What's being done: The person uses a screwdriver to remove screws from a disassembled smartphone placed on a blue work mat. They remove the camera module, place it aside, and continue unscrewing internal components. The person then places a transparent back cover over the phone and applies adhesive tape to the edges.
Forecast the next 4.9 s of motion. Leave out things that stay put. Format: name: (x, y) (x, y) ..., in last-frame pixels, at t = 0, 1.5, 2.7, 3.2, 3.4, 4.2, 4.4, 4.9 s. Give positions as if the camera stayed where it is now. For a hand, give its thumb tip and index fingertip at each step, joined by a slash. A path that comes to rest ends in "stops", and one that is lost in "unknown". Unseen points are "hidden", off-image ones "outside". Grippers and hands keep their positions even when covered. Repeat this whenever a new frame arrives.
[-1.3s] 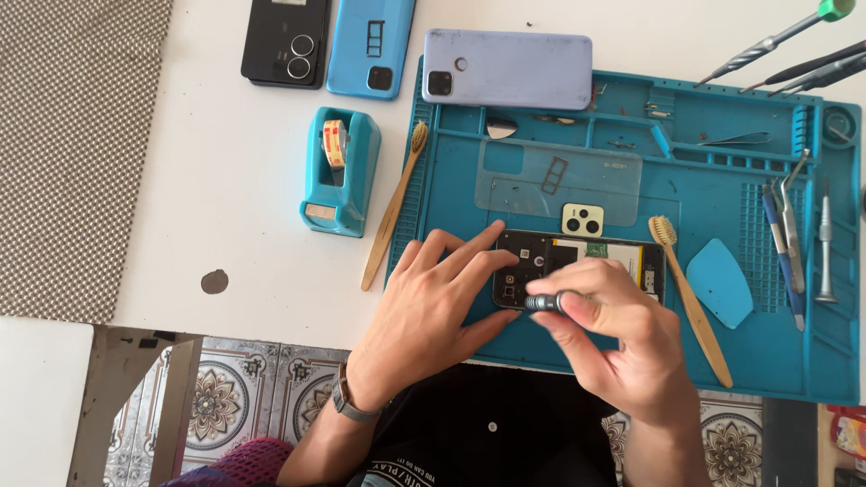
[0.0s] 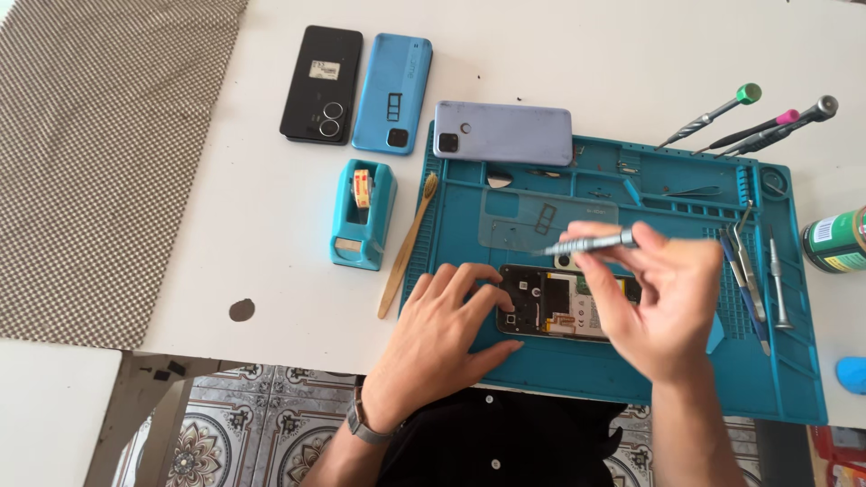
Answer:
gray metal precision screwdriver: (590, 243) (587, 291) (569, 291) (569, 291) (569, 291) (566, 295) (562, 295) (522, 307)
right hand: (583, 261)/(635, 244) (585, 299)/(635, 276) (567, 297)/(612, 275) (567, 297)/(612, 274) (566, 298)/(612, 275) (561, 307)/(608, 282) (556, 311)/(598, 283) (523, 324)/(534, 300)

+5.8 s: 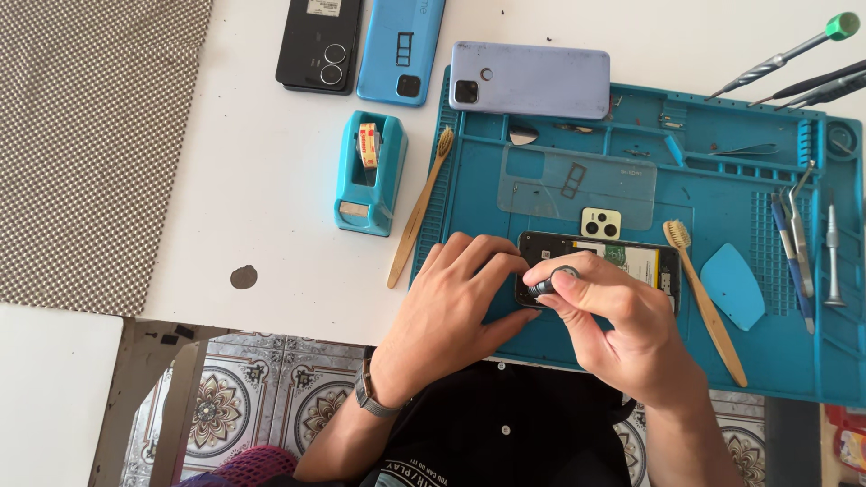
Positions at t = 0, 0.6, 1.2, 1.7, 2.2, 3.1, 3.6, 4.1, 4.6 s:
gray metal precision screwdriver: (549, 284) (564, 278) (553, 277) (548, 280) (554, 274) (569, 203) (570, 199) (592, 199) (593, 226)
left hand: (531, 318)/(522, 272) (534, 318)/(522, 272) (537, 318)/(524, 270) (536, 317)/(524, 272) (535, 318)/(524, 269) (536, 321)/(523, 275) (540, 318)/(523, 275) (536, 307)/(517, 261) (512, 268)/(502, 237)
right hand: (543, 298)/(560, 278) (555, 301)/(600, 275) (550, 296)/(584, 277) (528, 300)/(564, 283) (546, 293)/(579, 259) (574, 209)/(614, 211) (572, 203)/(615, 203) (598, 207)/(654, 201) (611, 224)/(673, 211)

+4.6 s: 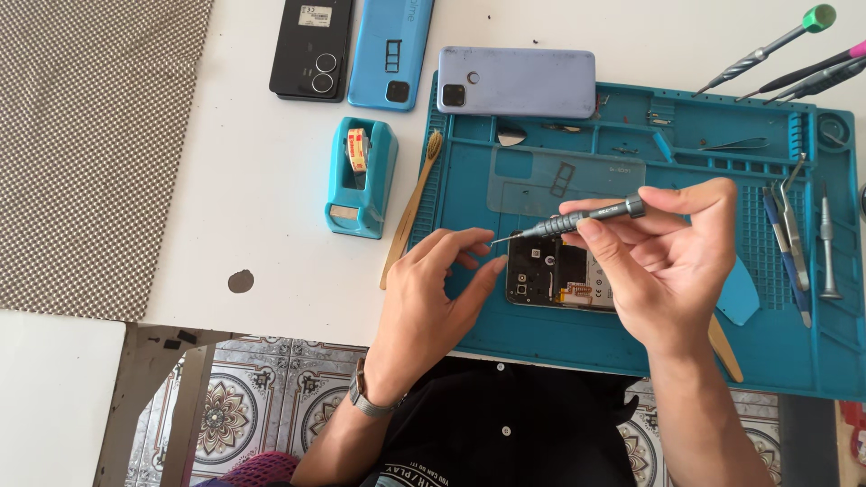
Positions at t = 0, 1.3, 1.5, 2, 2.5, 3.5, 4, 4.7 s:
gray metal precision screwdriver: (574, 221) (594, 232) (594, 251) (580, 248) (580, 248) (583, 241) (581, 240) (564, 256)
left hand: (497, 264)/(487, 234) (492, 267)/(485, 250) (495, 274)/(495, 252) (529, 322)/(501, 251) (531, 317)/(502, 251) (530, 317)/(506, 261) (530, 317)/(505, 262) (485, 259)/(475, 220)
right hand: (592, 218)/(650, 204) (607, 234)/(664, 215) (604, 254)/(660, 225) (585, 255)/(633, 228) (585, 255)/(633, 227) (591, 242)/(640, 213) (589, 238)/(637, 210) (563, 270)/(593, 250)

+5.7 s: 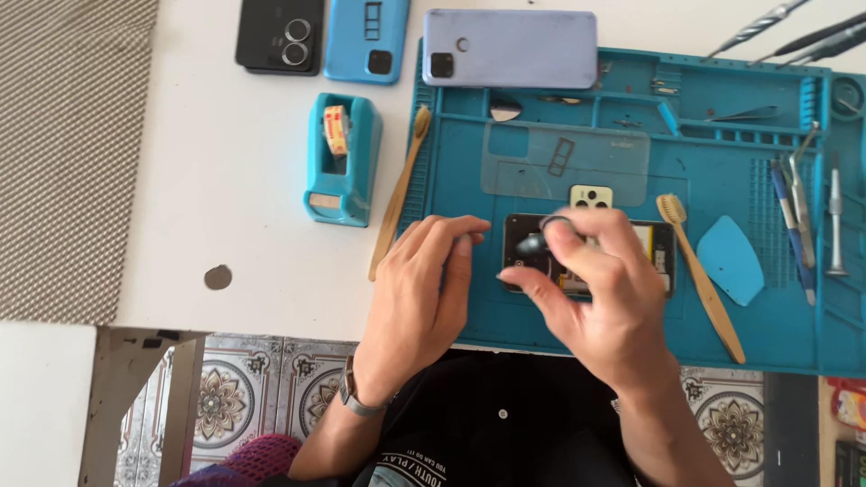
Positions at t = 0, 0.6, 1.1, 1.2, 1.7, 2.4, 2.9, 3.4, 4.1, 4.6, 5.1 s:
gray metal precision screwdriver: (541, 239) (520, 260) (564, 243) (559, 249) (552, 248) (561, 243) (507, 230) (513, 226) (581, 232) (576, 231) (568, 233)
left hand: (466, 238)/(482, 224) (461, 238)/(481, 225) (449, 243)/(466, 217) (453, 246)/(464, 220) (454, 250)/(460, 219) (451, 252)/(460, 220) (449, 251)/(460, 219) (452, 253)/(463, 221) (498, 264)/(494, 248) (497, 261)/(491, 248) (493, 258)/(487, 249)
right hand: (518, 266)/(562, 238) (497, 280)/(529, 260) (552, 256)/(596, 238) (549, 261)/(591, 245) (550, 259)/(587, 244) (531, 257)/(582, 249) (499, 239)/(536, 227) (507, 234)/(548, 222) (584, 239)/(657, 220) (582, 237)/(652, 214) (568, 242)/(635, 221)

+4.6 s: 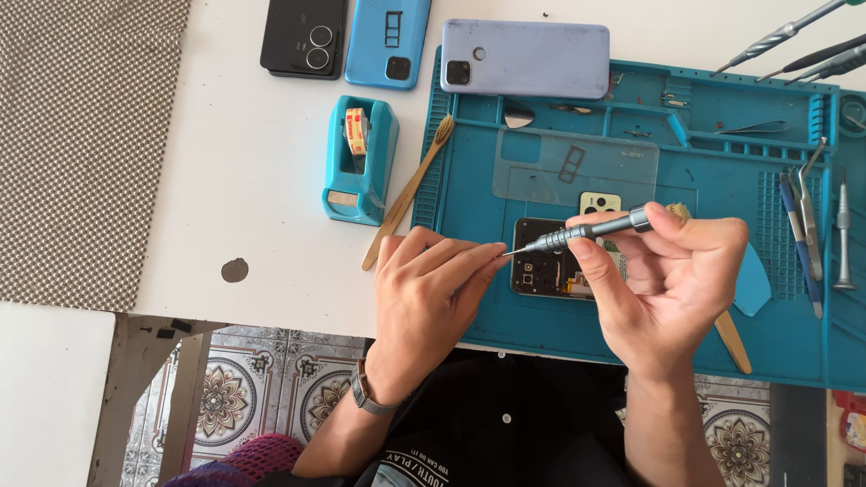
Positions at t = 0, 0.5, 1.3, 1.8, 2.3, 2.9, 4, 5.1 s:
gray metal precision screwdriver: (582, 233) (574, 234) (778, 216) (783, 221) (782, 215) (770, 229) (761, 230) (769, 237)
left hand: (503, 260)/(498, 248) (500, 258)/(494, 248) (538, 292)/(518, 240) (661, 333)/(653, 263) (678, 339)/(673, 276) (683, 340)/(685, 280) (681, 345)/(682, 276) (557, 307)/(507, 311)
right hand: (587, 239)/(657, 218) (574, 244)/(640, 224) (756, 227)/(850, 214) (779, 223)/(862, 213) (771, 220)/(857, 205) (753, 241)/(831, 212) (730, 241)/(842, 221) (751, 245)/(834, 225)

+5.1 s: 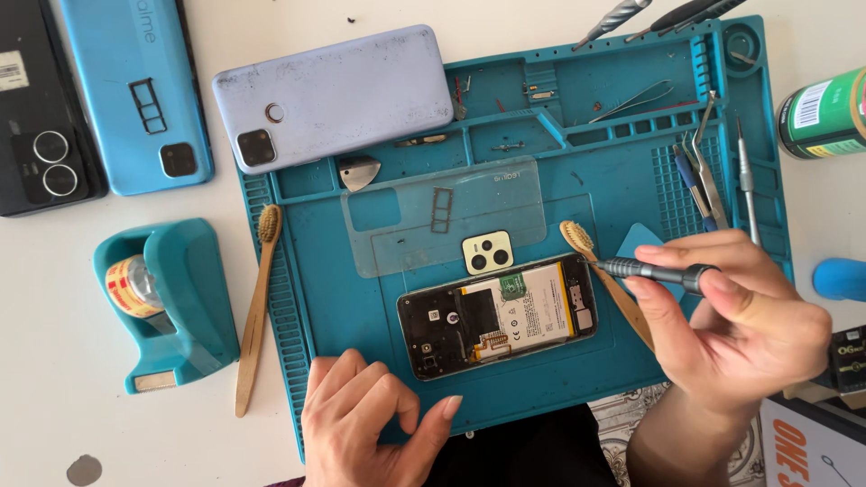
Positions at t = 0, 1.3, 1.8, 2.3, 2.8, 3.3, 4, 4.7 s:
gray metal precision screwdriver: (652, 272) (452, 268) (515, 279) (590, 314) (611, 315) (612, 313) (606, 314) (598, 326)
left hand: (452, 397)/(394, 437) (466, 412)/(412, 420) (450, 396)/(412, 374) (475, 359)/(472, 344) (523, 352)/(507, 330) (511, 344)/(501, 335) (512, 348)/(503, 335) (510, 349)/(509, 338)
right hand: (638, 275)/(716, 262) (461, 269)/(476, 246) (536, 270)/(557, 241) (607, 305)/(626, 278) (633, 302)/(645, 280) (632, 302)/(645, 274) (624, 305)/(640, 269) (601, 320)/(669, 280)

